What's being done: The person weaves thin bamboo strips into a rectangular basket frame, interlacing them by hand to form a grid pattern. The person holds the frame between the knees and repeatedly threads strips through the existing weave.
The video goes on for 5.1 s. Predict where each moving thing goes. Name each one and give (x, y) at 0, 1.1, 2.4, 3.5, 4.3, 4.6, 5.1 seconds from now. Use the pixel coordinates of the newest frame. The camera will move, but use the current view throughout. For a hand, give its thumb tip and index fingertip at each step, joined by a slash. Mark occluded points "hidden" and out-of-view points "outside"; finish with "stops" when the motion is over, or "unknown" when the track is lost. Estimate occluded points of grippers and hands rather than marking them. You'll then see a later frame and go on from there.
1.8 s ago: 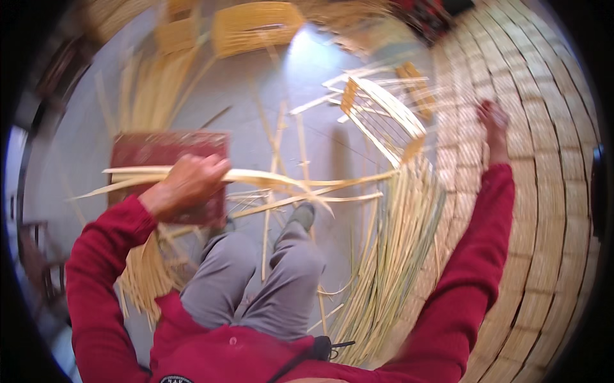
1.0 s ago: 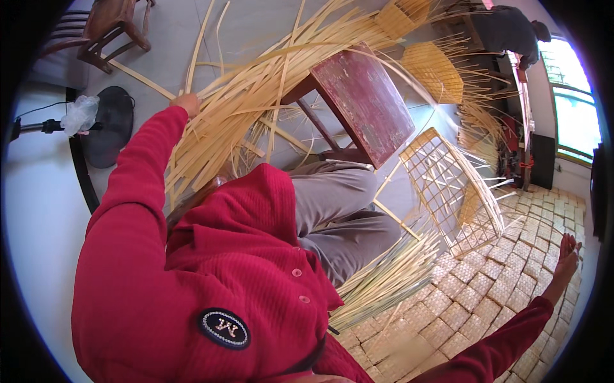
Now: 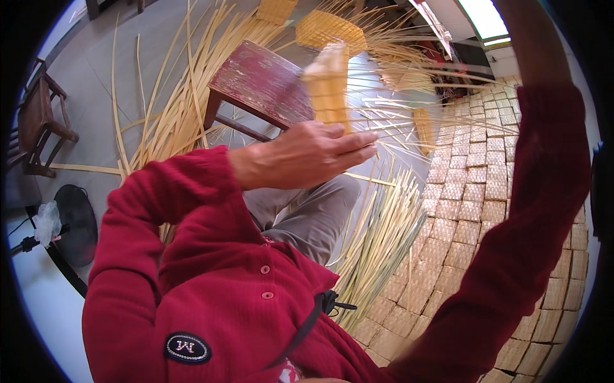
unfinished rectangular bamboo basket frame: (341, 101) (313, 86) (295, 83) stops
bundle of wide bamboo strips: hidden hidden hidden (180, 123) (144, 105) (159, 86) (134, 81)
left hand: (340, 159)/(364, 144) (267, 83)/(252, 78) (191, 141)/(191, 136) (172, 142)/(172, 140) (164, 75)/(170, 77) (127, 25)/(137, 17) (132, 56)/(147, 52)

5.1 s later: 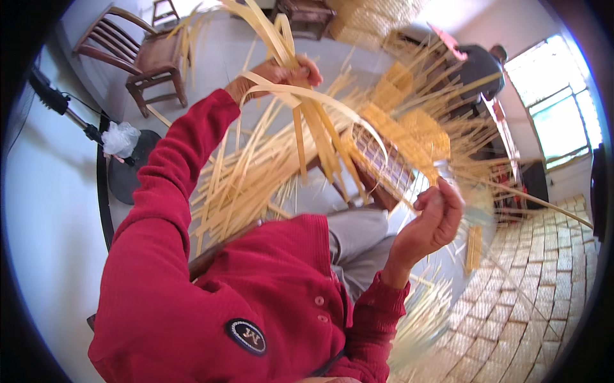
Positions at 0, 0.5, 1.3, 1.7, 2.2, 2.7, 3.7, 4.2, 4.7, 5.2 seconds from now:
bundle of wide bamboo strips: (299, 91) (290, 111) (312, 148) (344, 226) (347, 222) (349, 250) (335, 248) stops
single wide bamboo strip: hidden hidden hidden hidden hidden (346, 211) (360, 162) (356, 168) (399, 193) (392, 173)
left hand: (306, 72)/(314, 77) (308, 107)/(319, 117) (203, 75)/(198, 74) (207, 157)/(213, 153) (304, 175)/(316, 171) (315, 197)/(317, 191) (377, 221)/(378, 205) (390, 215)/(385, 206) (372, 153)/(381, 134) (390, 140)/(391, 140)
right hand: (429, 187)/(432, 176) (281, 143)/(282, 137) (367, 205)/(366, 203) (404, 318)/(401, 314) (382, 314)/(376, 311) (372, 318)/(366, 313) (405, 283)/(404, 278) (408, 248)/(406, 244) (404, 209)/(403, 202) (401, 193)/(396, 193)

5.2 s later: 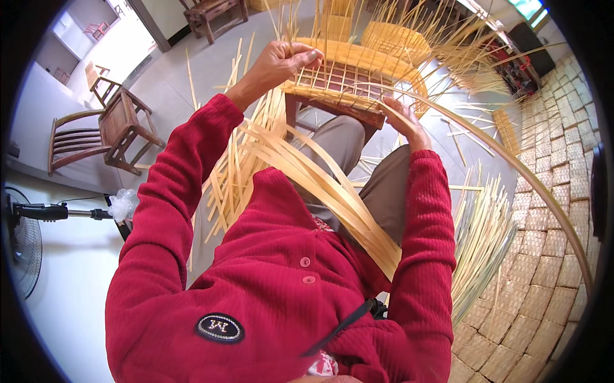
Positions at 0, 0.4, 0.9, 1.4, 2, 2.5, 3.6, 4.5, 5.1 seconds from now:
unfinished rectangular bamboo basket frame: (353, 77) (353, 77) (353, 77) (354, 80) (349, 78) (343, 69) (339, 64) (346, 68) (341, 64)
single wide bamboo strip: (350, 88) (341, 88) (324, 88) (328, 89) (273, 71) hidden hidden hidden hidden
left hand: (311, 57)/(316, 57) (330, 83)/(339, 76) (366, 92)/(366, 61) (395, 94)/(404, 72) (408, 104)/(430, 74) (412, 96)/(410, 92) (370, 95)/(384, 95) (369, 112)/(390, 103) (365, 109)/(392, 100)
right hand: (381, 104)/(377, 107) (374, 101)/(373, 105) (371, 98)/(371, 101) (370, 99)/(369, 96) (366, 100)/(368, 102) (420, 126)/(417, 123) (494, 235)/(491, 223) (465, 139)/(459, 127) (517, 220)/(515, 210)

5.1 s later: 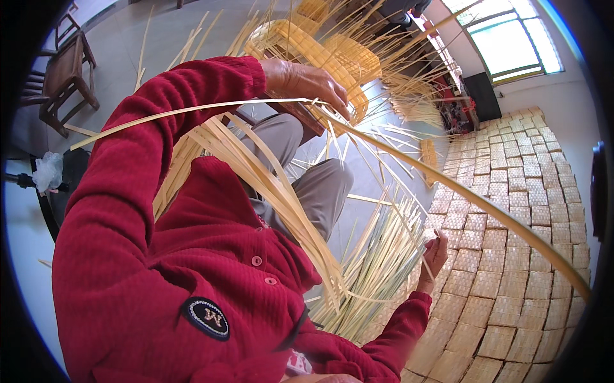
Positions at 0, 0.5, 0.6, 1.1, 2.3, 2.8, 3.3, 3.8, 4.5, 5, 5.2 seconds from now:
thin bamboo strip: (403, 196) (408, 199) (410, 195) (504, 228) hidden hidden hidden hidden hidden hidden hidden
left hand: (323, 120)/(352, 120) (325, 109)/(349, 117) (324, 110)/(349, 117) (324, 114)/(349, 113) (327, 121)/(347, 121) (323, 121)/(342, 125) (335, 96)/(343, 83) (253, 19)/(263, 3) (263, 40)/(260, 38) (262, 38)/(261, 37) (263, 43)/(264, 35)
right hand: (437, 240)/(436, 231) (442, 254)/(440, 246) (446, 260)/(444, 253) (461, 290)/(459, 283) (432, 250)/(429, 243) (419, 184)/(416, 173) (373, 154)/(368, 144) (380, 142)/(372, 139) (369, 146)/(362, 143) (368, 139)/(366, 135) (364, 130)/(363, 128)

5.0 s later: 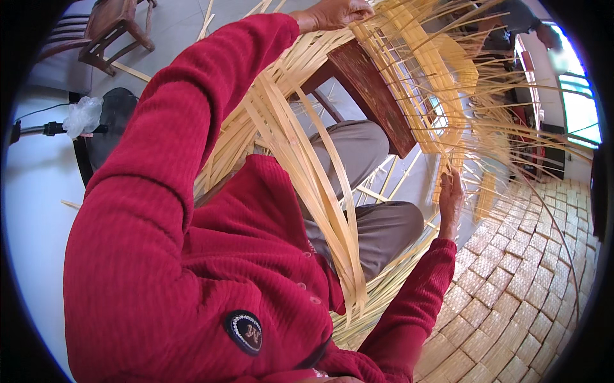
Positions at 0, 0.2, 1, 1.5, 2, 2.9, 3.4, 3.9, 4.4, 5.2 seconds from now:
unfinished rectangular bamboo basket frame: (411, 77) (411, 79) (411, 72) (410, 74) (422, 84) (440, 105) (429, 80) (429, 101) (436, 128) (437, 134)
single wide bamboo strip: (391, 91) (394, 85) (398, 86) (397, 89) (404, 96) (422, 110) (419, 103) (406, 103) (410, 118) (416, 142)
left hand: (367, 18)/(365, 15) (367, 23)/(370, 13) (364, 16)/(372, 9) (358, 17)/(360, 17) (371, 45)/(389, 42) (401, 56)/(397, 52) (405, 58)/(403, 54) (365, 55)/(378, 54) (424, 138)/(429, 135) (418, 137)/(420, 133)
right hand: (448, 175)/(447, 169) (447, 165)/(447, 161) (440, 165)/(455, 152) (441, 152)/(439, 152) (449, 163)/(451, 160) (444, 161)/(441, 162) (444, 164)/(441, 164) (425, 141)/(423, 142) (430, 144)/(428, 141) (422, 148)/(423, 156)

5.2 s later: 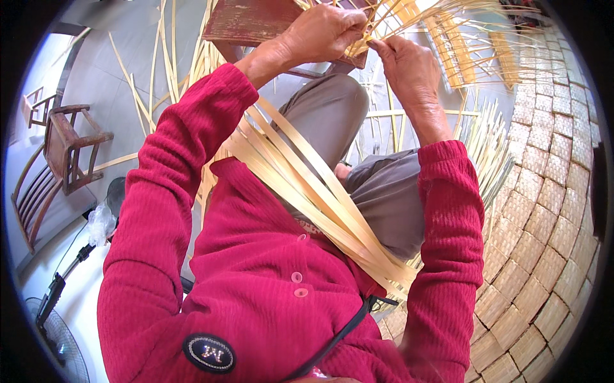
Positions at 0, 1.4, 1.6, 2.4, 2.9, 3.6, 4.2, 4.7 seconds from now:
unfinished rectangular bamboo basket frame: (379, 14) outside outside outside outside outside outside outside
single wide bamboo strip: (363, 40) (334, 27) (356, 32) (394, 63) (390, 86) (418, 70) (417, 53) (427, 54)
left hand: (358, 34)/(358, 27) (327, 25)/(326, 20) (325, 25)/(324, 22) (333, 34)/(333, 25) (336, 32)/(338, 23) (336, 29)/(337, 21) (336, 24)/(334, 22) (336, 21)/(330, 20)
right hand: (373, 41)/(385, 50) (347, 26)/(364, 29) (346, 49)/(346, 49) (381, 5)/outside (392, 13)/(386, 3) (430, 15)/outside (444, 70)/(434, 61) (468, 76)/(454, 66)

